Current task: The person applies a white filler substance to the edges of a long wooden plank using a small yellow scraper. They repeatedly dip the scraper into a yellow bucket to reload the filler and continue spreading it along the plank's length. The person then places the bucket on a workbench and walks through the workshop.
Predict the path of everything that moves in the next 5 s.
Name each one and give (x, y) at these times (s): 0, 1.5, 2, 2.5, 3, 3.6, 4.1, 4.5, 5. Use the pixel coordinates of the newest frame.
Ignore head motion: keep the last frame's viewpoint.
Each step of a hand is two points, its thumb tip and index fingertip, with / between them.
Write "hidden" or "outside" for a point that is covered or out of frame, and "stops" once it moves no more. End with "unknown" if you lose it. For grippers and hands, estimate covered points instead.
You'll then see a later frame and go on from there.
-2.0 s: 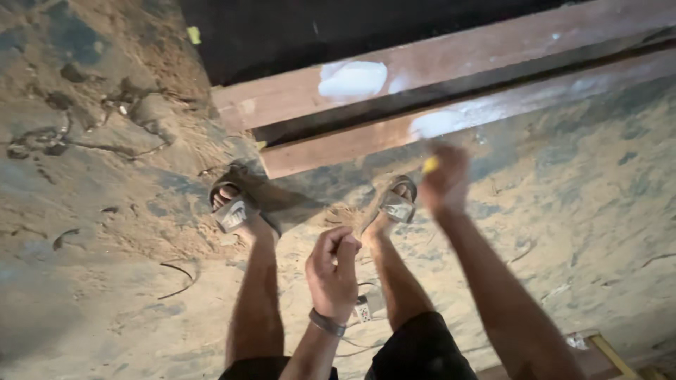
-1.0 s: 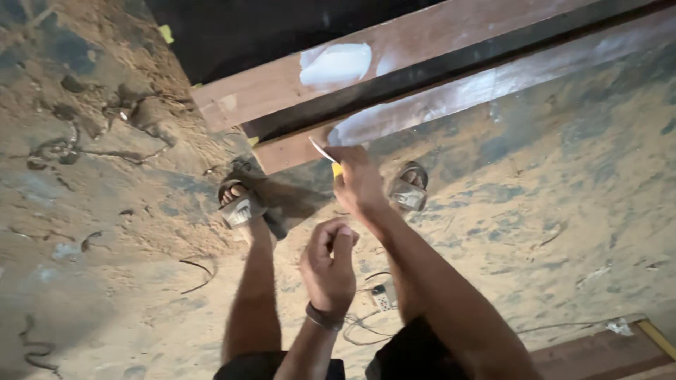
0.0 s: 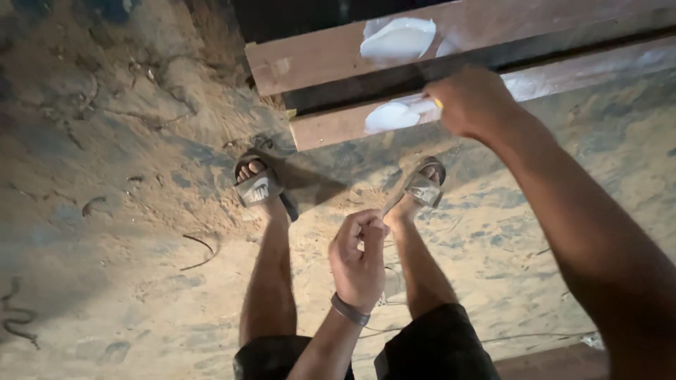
metal scraper with yellow grip: (431, 99) (477, 145) (500, 124) (529, 115) (311, 148) (330, 174) (339, 143) (265, 157) (286, 79)
left hand: (376, 225)/(379, 218) (416, 218)/(417, 212) (420, 219)/(420, 210) (412, 218)/(414, 209) (349, 232)/(353, 224) (319, 244)/(322, 235) (314, 239)/(317, 231) (307, 236)/(313, 229) (303, 236)/(310, 228)
right hand: (445, 107)/(430, 101) (476, 158)/(476, 145) (506, 130)/(514, 115) (521, 131)/(534, 104) (318, 159)/(310, 139) (337, 179)/(325, 158) (343, 154)/(334, 136) (284, 168)/(276, 150) (282, 111)/(282, 71)

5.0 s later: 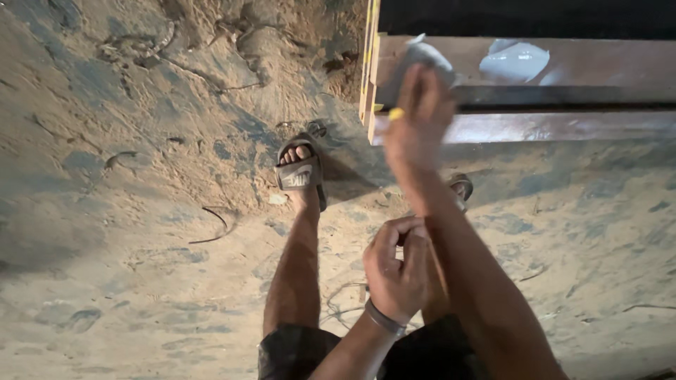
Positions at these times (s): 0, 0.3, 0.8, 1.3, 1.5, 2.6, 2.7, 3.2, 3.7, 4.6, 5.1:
metal scraper with yellow grip: (414, 78) (457, 140) (343, 171) (375, 171) (483, 144) (405, 153) (515, 122) (418, 69) (419, 81) (441, 36) (538, 118)
left hand: (415, 231)/(420, 224) (414, 231)/(418, 224) (416, 230)/(419, 223) (428, 236)/(430, 231) (429, 237)/(432, 233) (447, 231)/(450, 226) (444, 232)/(447, 226) (409, 224)/(414, 217) (404, 224)/(407, 218) (409, 221)/(411, 218) (409, 218)/(412, 214)
right hand: (391, 106)/(420, 70) (456, 155)/(463, 132) (352, 174)/(353, 153) (386, 177)/(393, 150) (448, 154)/(460, 134) (404, 164)/(413, 143) (494, 137)/(514, 118) (428, 94)/(421, 71) (421, 113)/(420, 81) (475, 58)/(449, 34) (537, 124)/(538, 105)

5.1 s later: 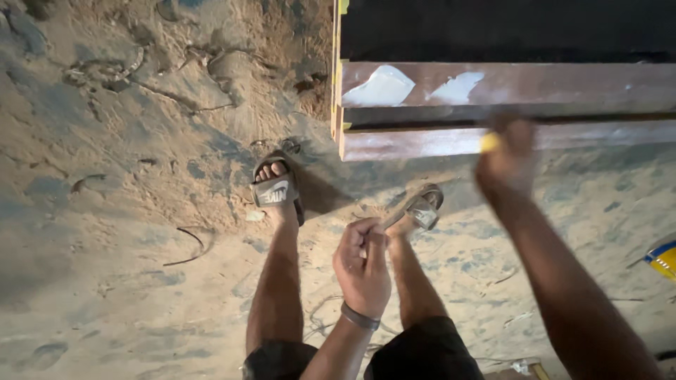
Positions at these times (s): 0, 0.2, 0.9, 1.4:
metal scraper with yellow grip: (492, 131) (534, 85) (348, 131) (406, 66)
left hand: (378, 228)/(381, 224) (375, 231)/(376, 225) (362, 230)/(365, 223) (362, 231)/(366, 226)
right hand: (492, 136)/(491, 119) (527, 101)/(525, 88) (362, 150)/(348, 118) (435, 76)/(426, 66)

